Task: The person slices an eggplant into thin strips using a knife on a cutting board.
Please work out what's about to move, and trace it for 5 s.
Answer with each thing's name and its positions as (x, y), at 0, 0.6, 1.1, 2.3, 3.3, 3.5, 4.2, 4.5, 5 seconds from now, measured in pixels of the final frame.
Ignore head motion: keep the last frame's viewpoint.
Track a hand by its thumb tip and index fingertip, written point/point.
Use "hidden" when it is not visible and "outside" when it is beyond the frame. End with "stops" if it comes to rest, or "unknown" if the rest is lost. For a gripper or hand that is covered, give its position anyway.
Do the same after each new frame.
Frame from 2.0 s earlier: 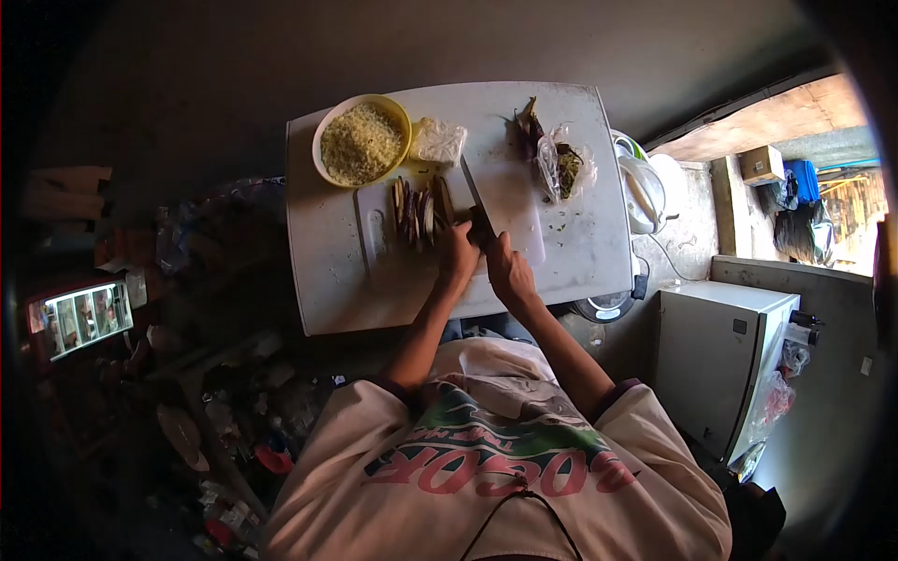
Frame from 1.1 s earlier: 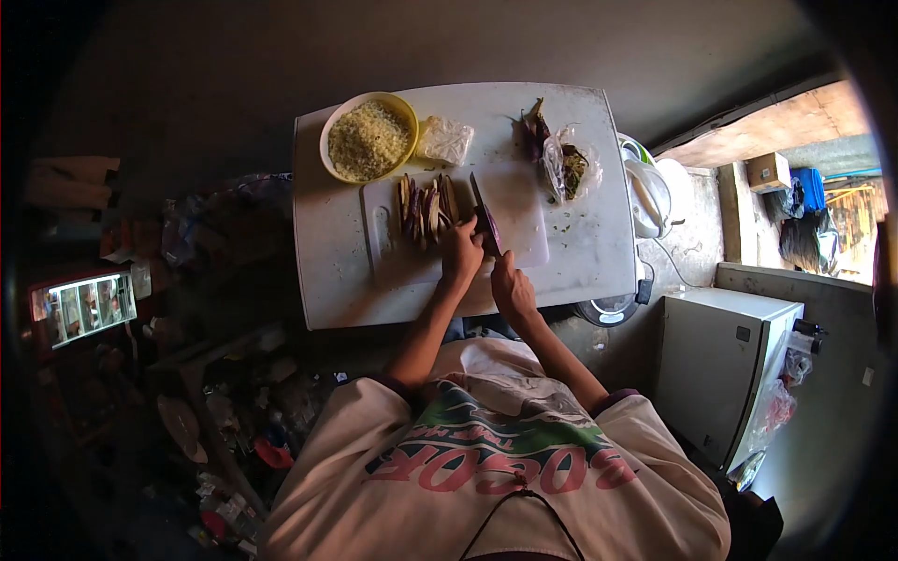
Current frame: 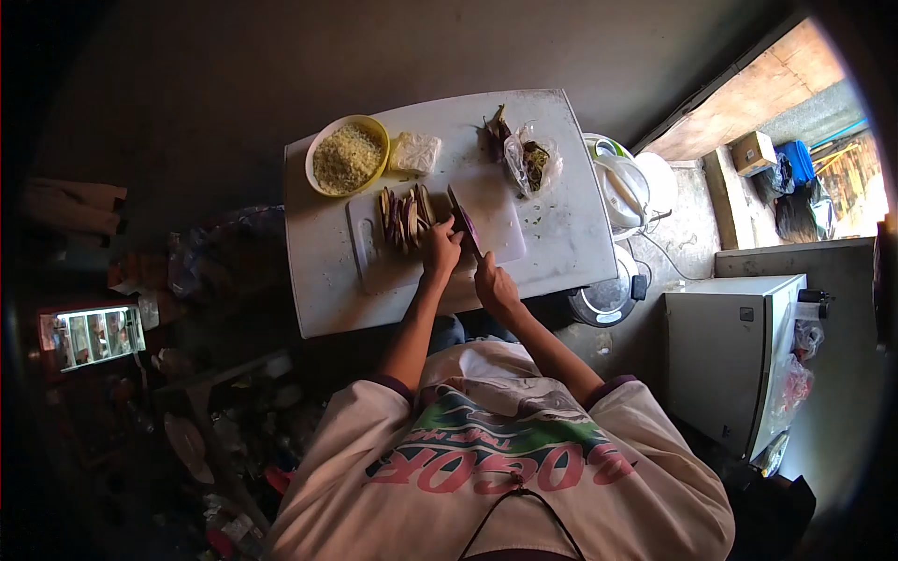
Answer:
kitchen knife: (464, 223) (467, 220) (466, 221) (462, 213) (463, 223) (471, 231) (470, 224) (480, 212) (480, 229)
eggplant half: hidden hidden hidden hidden hidden (464, 217) (472, 212) (482, 203) (477, 204)
right hand: (482, 266)/(490, 263) (486, 261)/(494, 260) (485, 267)/(493, 265) (484, 255)/(491, 253) (483, 264)/(490, 261) (490, 272)/(496, 269) (492, 260)/(502, 257) (502, 249)/(511, 244) (502, 266)/(511, 264)

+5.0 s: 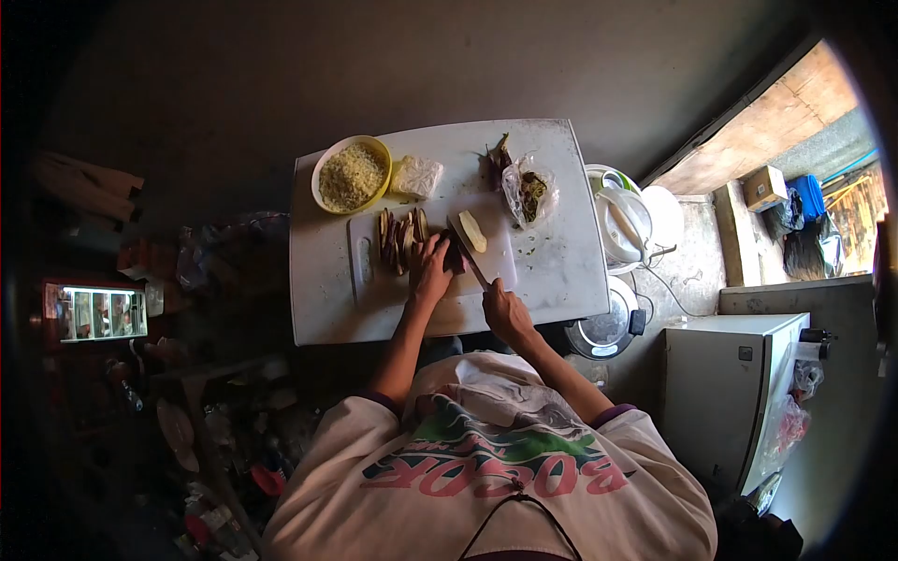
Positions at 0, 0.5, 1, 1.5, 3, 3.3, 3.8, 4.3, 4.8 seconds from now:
kitchen knife: (470, 257) (474, 265) (467, 264) (467, 261) (461, 249) (453, 236) (460, 254) (449, 233) (458, 245)
right hand: (488, 295)/(498, 293) (490, 303)/(502, 298) (480, 305)/(492, 297) (480, 301)/(490, 294) (474, 286)/(484, 284) (470, 277)/(479, 274) (474, 293)/(482, 290) (470, 272)/(480, 268) (473, 284)/(484, 284)

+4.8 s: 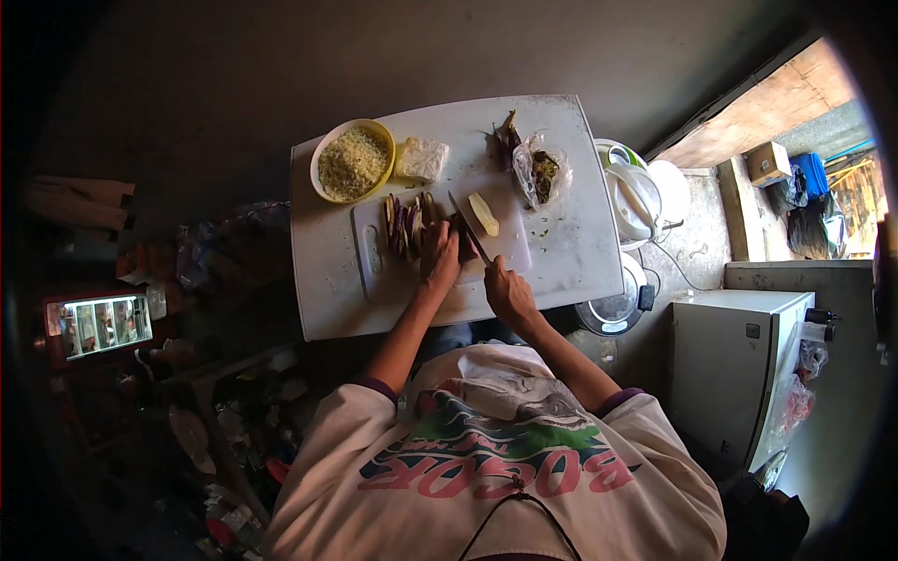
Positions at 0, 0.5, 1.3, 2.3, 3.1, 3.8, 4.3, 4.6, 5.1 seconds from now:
kitchen knife: (471, 231) (471, 235) (467, 227) (467, 233) (480, 240) (475, 245) (462, 229) (455, 216) (465, 235)
left hand: (454, 252)/(453, 233) (448, 248)/(452, 240) (449, 245)/(454, 236) (458, 252)/(456, 234) (459, 254)/(456, 230) (475, 254)/(451, 238) (468, 253)/(449, 242) (464, 247)/(446, 244) (456, 245)/(448, 245)
right hand: (489, 272)/(499, 271) (487, 275)/(497, 268) (485, 268)/(493, 264) (482, 280)/(492, 265) (497, 281)/(508, 279) (494, 285)/(503, 277) (481, 270)/(489, 265) (474, 257)/(482, 253) (481, 279)/(491, 267)

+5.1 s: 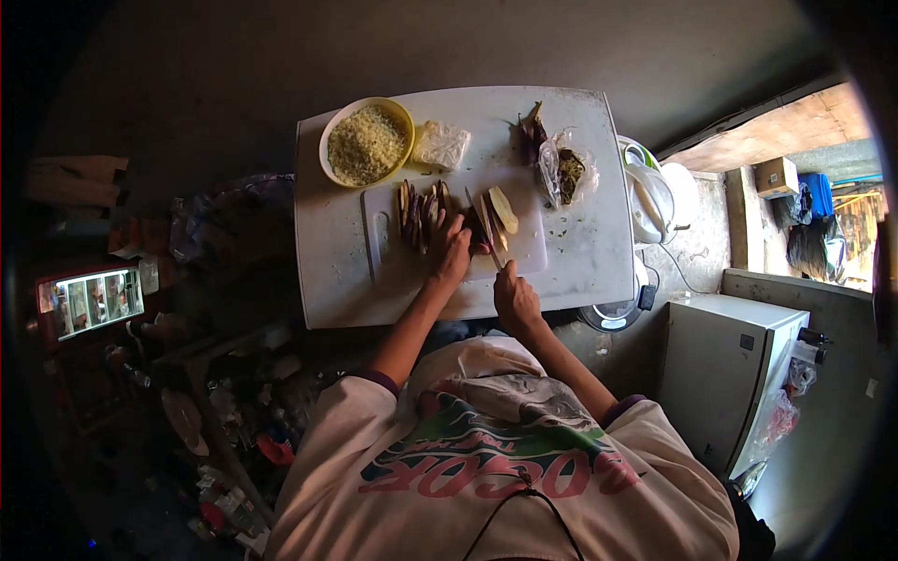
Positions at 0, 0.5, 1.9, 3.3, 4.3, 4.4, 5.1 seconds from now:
kitchen knife: (484, 231) (481, 223) (477, 216) (485, 240) (478, 226) (479, 225) (470, 210)
right hand: (499, 279)/(509, 267) (497, 269)/(505, 263) (491, 261)/(500, 255) (500, 284)/(511, 275) (496, 273)/(508, 256) (495, 273)/(507, 255) (490, 257)/(499, 248)

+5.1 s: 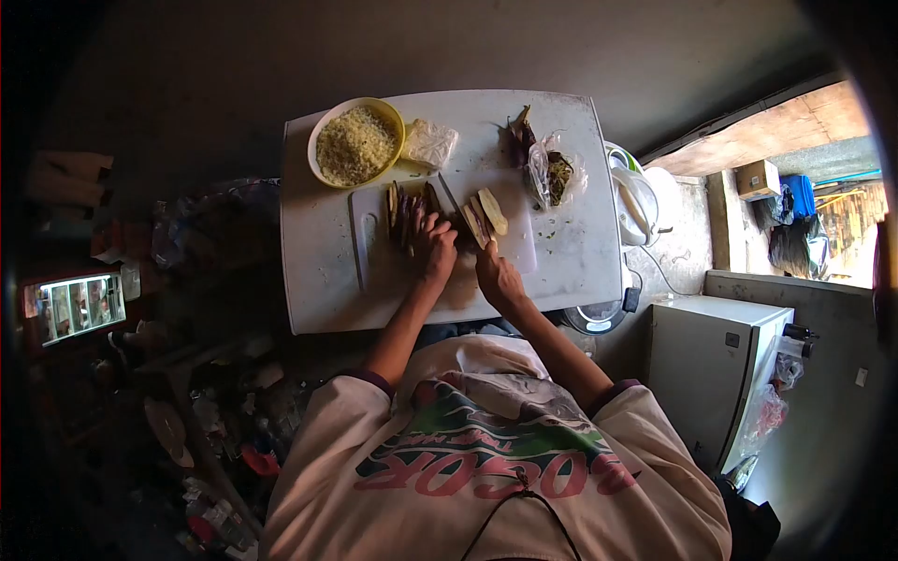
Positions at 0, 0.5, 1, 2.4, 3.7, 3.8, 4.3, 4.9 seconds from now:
kitchen knife: (460, 210) (471, 233) (459, 213) (514, 251) (458, 242) (452, 240) (441, 239) (475, 228)
purple eggplant piece: (467, 230) (467, 230) (467, 229) (476, 227) (441, 218) (436, 216) hidden hidden
left hand: (449, 241)/(454, 235) (446, 243)/(453, 236) (452, 241)/(454, 237) (467, 247)/(465, 229) (443, 250)/(416, 231) (436, 250)/(393, 230) (425, 251)/(387, 226) (464, 244)/(431, 211)
right hand: (481, 258)/(489, 249) (489, 275)/(500, 271) (480, 260)/(489, 248) (532, 295)/(543, 294) (461, 290)/(473, 284) (453, 289)/(466, 284) (444, 286)/(459, 281) (488, 270)/(495, 276)

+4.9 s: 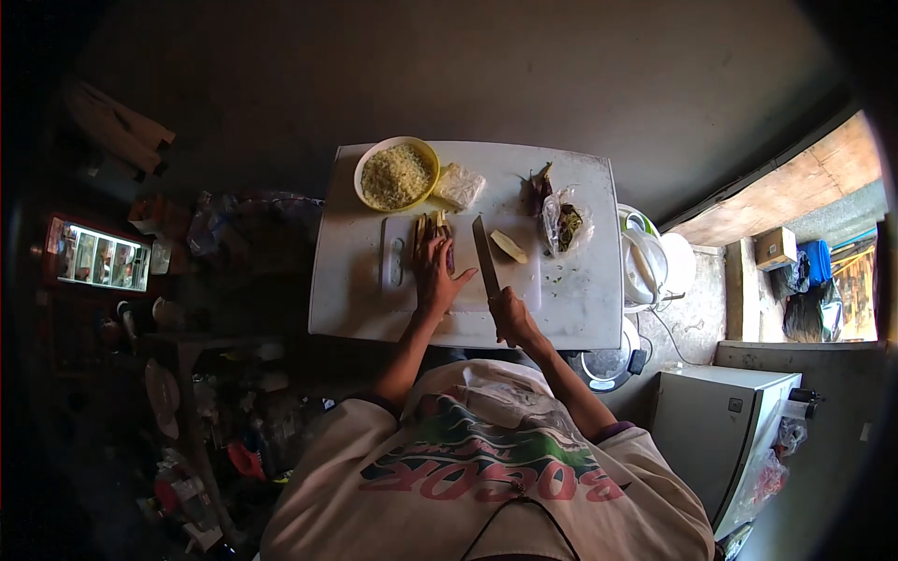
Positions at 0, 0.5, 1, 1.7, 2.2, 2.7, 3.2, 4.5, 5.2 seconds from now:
kitchen knife: (487, 259) (537, 253) (525, 247) (528, 255) (535, 259) (526, 269) (519, 276) (515, 275) (510, 275)
eggplant half: (509, 247) (514, 251) (499, 243) (502, 259) (494, 250) (495, 264) (497, 275) (499, 269) (498, 265)
left hand: (475, 272)/(451, 239) (506, 257)/(514, 239) (506, 249)/(498, 235) (506, 266)/(497, 252) (503, 261)/(493, 247) (503, 268)/(492, 252) (506, 286)/(494, 264) (508, 285)/(489, 257) (507, 286)/(486, 259)
right hand: (493, 297)/(499, 305) (541, 289)/(547, 299) (536, 283)/(542, 290) (537, 298)/(544, 303) (540, 302)/(547, 308) (533, 312)/(539, 316) (529, 317)/(537, 317) (527, 314)/(538, 312) (520, 314)/(530, 311)

